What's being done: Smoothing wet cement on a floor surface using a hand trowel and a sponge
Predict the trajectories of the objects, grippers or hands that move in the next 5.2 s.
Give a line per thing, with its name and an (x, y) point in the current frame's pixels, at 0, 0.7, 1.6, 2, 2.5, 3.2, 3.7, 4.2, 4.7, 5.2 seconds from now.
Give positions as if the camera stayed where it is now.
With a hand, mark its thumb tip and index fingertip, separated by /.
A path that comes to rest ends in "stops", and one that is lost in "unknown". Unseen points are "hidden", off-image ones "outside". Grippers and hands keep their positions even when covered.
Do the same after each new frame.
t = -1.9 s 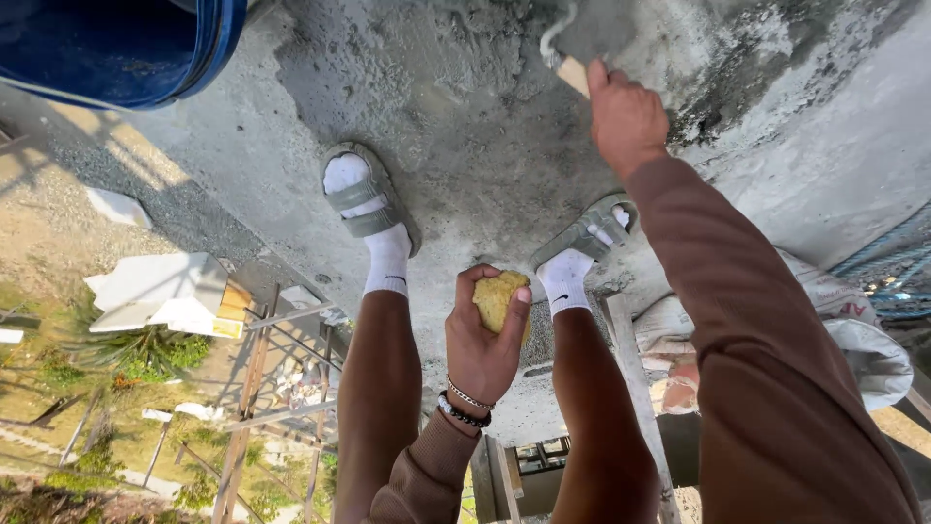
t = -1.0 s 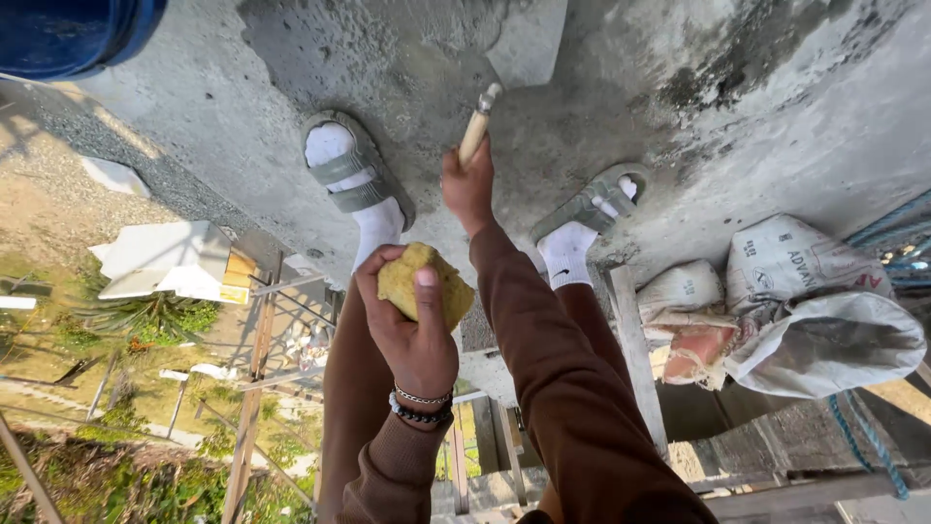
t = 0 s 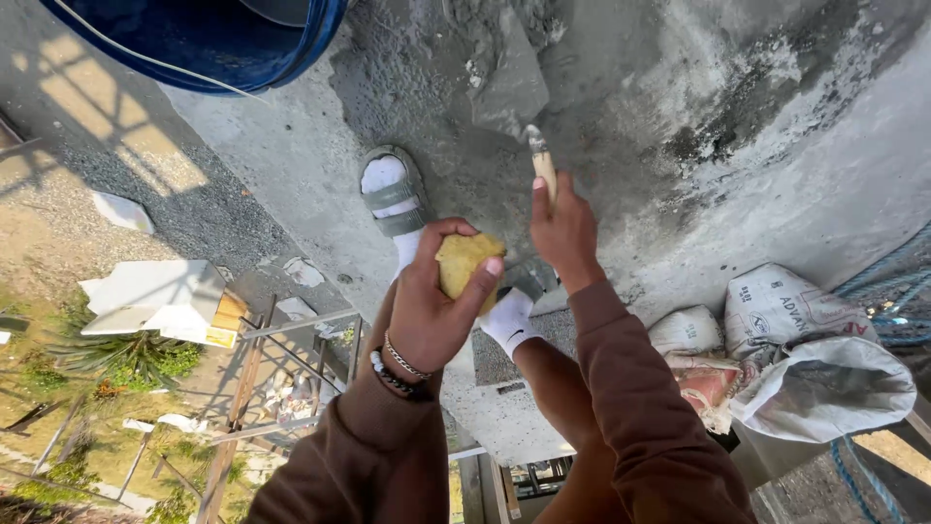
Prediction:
steel trowel with wooden handle: (527, 124) (450, 36) outside (475, 103) outside (608, 113) (557, 50) (560, 96) (531, 45) (543, 72)
yellow sponge: (468, 266) (231, 99) (185, 90) (203, 107) (321, 190) (367, 189) (366, 188) (374, 191) (363, 198) (365, 203)
blue bucket with wire handle: (204, 36) outside (158, 24) (194, 51) (231, 99) (231, 99) hidden hidden hidden hidden
left hand: (497, 261)/(473, 231) (252, 64)/(211, 64) (191, 51)/(149, 62) (214, 66)/(148, 71) (338, 177)/(283, 158) (378, 171)/(353, 151) (375, 176)/(352, 160) (384, 174)/(363, 159) (372, 180)/(350, 165) (369, 184)/(349, 169)
right hand: (539, 182)/(547, 182) (476, 90)/(459, 111) outside/(382, 0) (492, 145)/(476, 151) outside (605, 189)/(620, 169) (571, 128)/(580, 109) (572, 183)/(585, 155) (545, 119)/(551, 107) (571, 133)/(581, 118)

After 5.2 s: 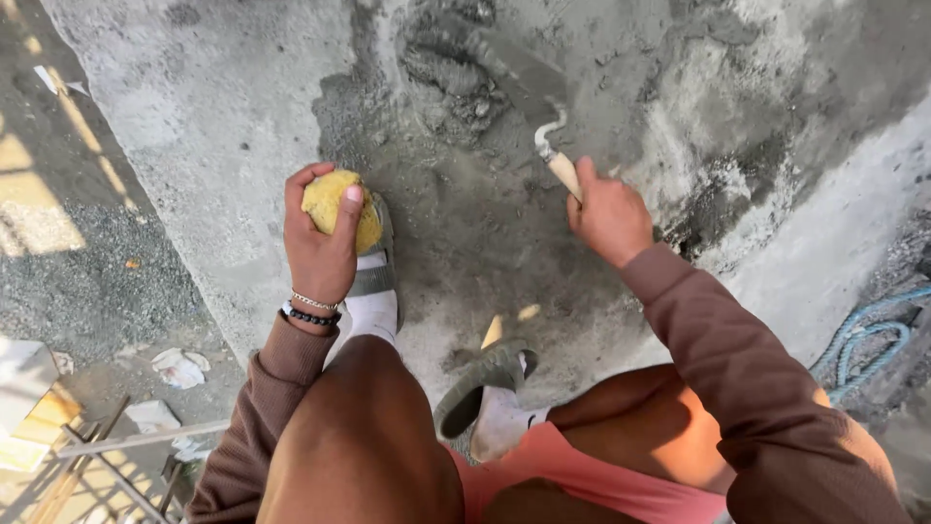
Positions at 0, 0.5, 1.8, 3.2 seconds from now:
steel trowel with wooden handle: (548, 122) (475, 135) outside (575, 112)
yellow sponge: (340, 208) (330, 218) (344, 215) (360, 207)
left hand: (353, 182)/(327, 161) (345, 190)/(319, 170) (363, 203)/(338, 178) (380, 187)/(354, 166)
right hand: (572, 188)/(582, 175) (499, 180)/(497, 190) (675, 26)/(696, 24) (593, 175)/(598, 161)

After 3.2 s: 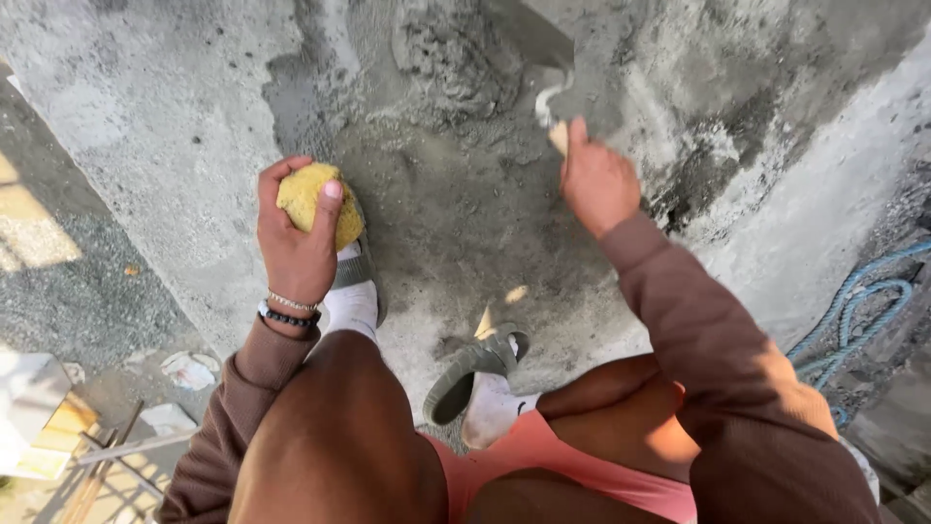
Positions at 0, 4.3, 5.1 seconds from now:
steel trowel with wooden handle: (548, 87) outside outside
yellow sponge: (319, 202) hidden outside
right hand: (572, 153)/(577, 138) outside outside

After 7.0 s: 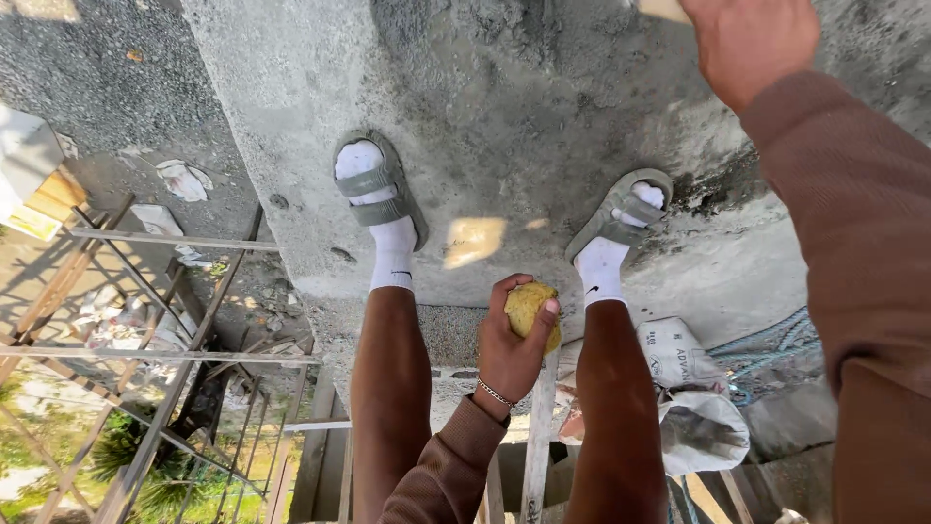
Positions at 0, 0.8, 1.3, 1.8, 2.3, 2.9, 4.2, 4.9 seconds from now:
steel trowel with wooden handle: hidden (561, 71) (650, 72) (596, 189) (634, 255) (623, 197) (587, 92) (597, 92)
yellow sponge: (531, 313) (508, 307) (537, 306) (568, 298) (561, 352) (567, 350) (479, 112) (436, 173)
left hand: (553, 307)/(529, 282) (512, 291)/(501, 276) (547, 294)/(531, 278) (595, 291)/(570, 265) (577, 345)/(561, 322) (590, 345)/(569, 320) (491, 103)/(448, 11) (437, 174)/(417, 96)

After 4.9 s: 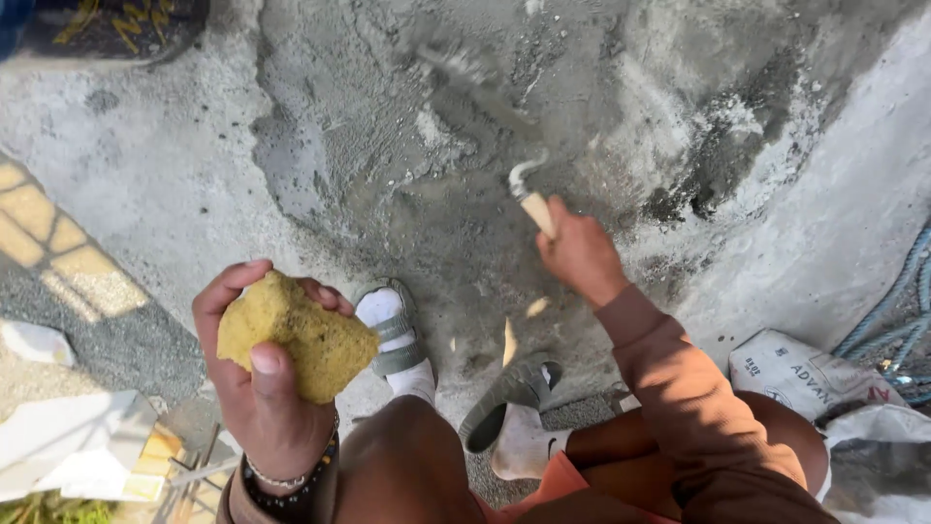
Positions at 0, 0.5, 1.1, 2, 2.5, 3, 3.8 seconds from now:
steel trowel with wooden handle: (521, 157) (501, 144) (596, 114) (562, 186) (498, 130) (498, 153) (500, 84)
yellow sponge: (295, 336) (304, 352) (290, 383) (289, 394) (268, 395) (287, 403) (280, 430)
left hand: (266, 346)/(257, 264) (278, 376)/(265, 284) (251, 417)/(251, 309) (250, 423)/(257, 310) (229, 424)/(234, 318) (254, 420)/(252, 319) (246, 460)/(245, 348)
right hand: (551, 227)/(556, 197) (535, 226)/(537, 206) (617, 193)/(618, 174) (552, 277)/(556, 268) (514, 211)/(521, 187) (535, 212)/(541, 199) (538, 164)/(540, 138)

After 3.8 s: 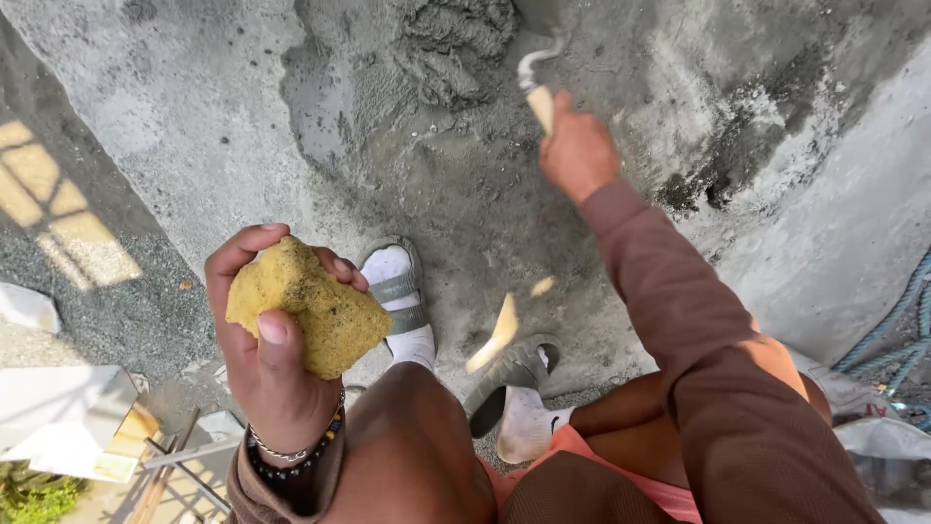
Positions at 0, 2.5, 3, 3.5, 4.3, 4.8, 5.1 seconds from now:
steel trowel with wooden handle: (535, 55) outside outside outside outside outside (720, 297)
yellow sponge: (305, 307) hidden hidden hidden outside outside outside
right hand: (564, 140)/(568, 114) outside outside outside outside outside (821, 384)/(791, 337)

